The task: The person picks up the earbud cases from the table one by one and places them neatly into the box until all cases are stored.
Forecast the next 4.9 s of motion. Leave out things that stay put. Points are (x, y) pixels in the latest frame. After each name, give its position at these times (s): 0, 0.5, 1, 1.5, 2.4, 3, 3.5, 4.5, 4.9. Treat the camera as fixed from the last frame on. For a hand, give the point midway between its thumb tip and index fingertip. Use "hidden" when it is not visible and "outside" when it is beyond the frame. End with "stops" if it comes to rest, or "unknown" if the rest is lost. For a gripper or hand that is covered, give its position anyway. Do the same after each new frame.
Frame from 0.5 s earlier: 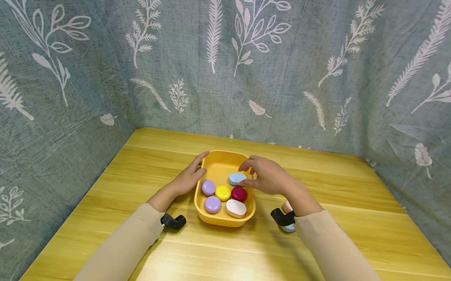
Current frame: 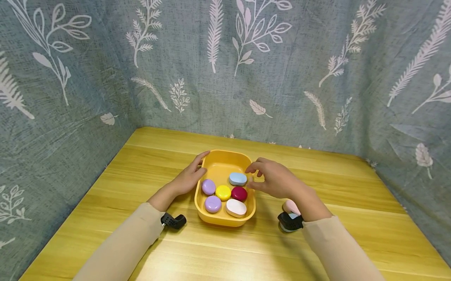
right hand: (251, 179) (259, 181) (266, 183) (273, 187) (281, 193) (286, 197) (288, 202) (285, 199) (284, 196)

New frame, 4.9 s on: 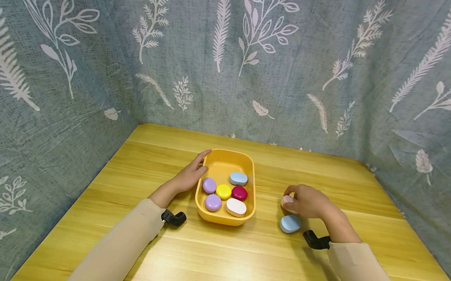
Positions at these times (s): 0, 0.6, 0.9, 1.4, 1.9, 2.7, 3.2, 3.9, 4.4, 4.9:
pale pink oval earbud case: (289, 202) (284, 197) (282, 194) (278, 189) (274, 185) (263, 178) (258, 174) (252, 172) (247, 171) (241, 170)
right hand: (285, 198) (281, 192) (279, 190) (277, 187) (272, 184) (263, 177) (258, 174) (252, 172) (247, 171) (242, 170)

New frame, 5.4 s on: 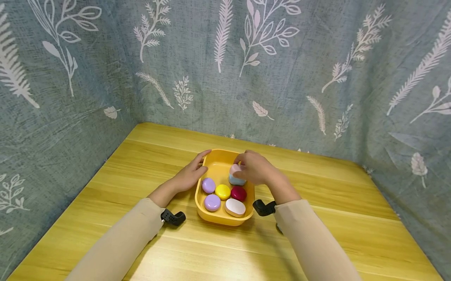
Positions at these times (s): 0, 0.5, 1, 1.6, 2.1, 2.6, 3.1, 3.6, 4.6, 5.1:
pale pink oval earbud case: (237, 169) (232, 168) (227, 167) (222, 167) (219, 167) (217, 170) (217, 172) (217, 175) (219, 177) (222, 177)
right hand: (238, 169) (234, 167) (228, 166) (223, 166) (219, 167) (218, 169) (218, 171) (219, 172) (221, 173) (223, 171)

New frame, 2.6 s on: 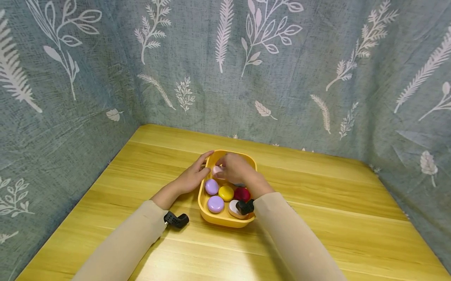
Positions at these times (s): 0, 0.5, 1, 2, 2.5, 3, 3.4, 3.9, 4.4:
pale pink oval earbud case: (219, 171) (219, 174) (220, 176) (222, 178) stops
right hand: (220, 170) (221, 172) (222, 173) (223, 174) (226, 172) (230, 171) (235, 172) (242, 174) (251, 179)

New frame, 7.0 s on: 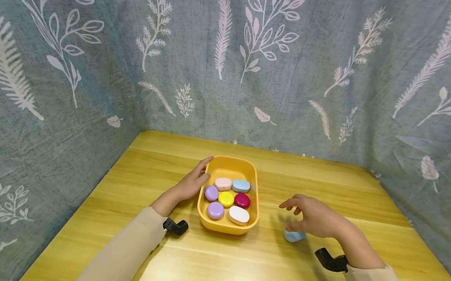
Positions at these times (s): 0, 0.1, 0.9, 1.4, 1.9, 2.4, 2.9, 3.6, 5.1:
light blue oval earbud case: (295, 233) (295, 233) (293, 232) (292, 231) (291, 228) (287, 214) (285, 206) (275, 192) (261, 175)
right hand: (285, 215) (286, 218) (290, 234) (290, 232) (287, 226) (283, 211) (280, 203) (270, 190) (259, 173)

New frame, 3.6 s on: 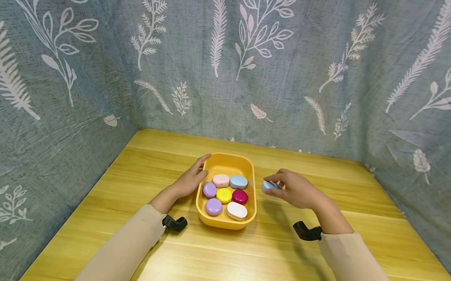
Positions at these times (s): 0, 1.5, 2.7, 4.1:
light blue oval earbud case: (272, 187) (258, 171) (248, 167) (241, 165)
right hand: (267, 185) (256, 169) (246, 167) (239, 164)

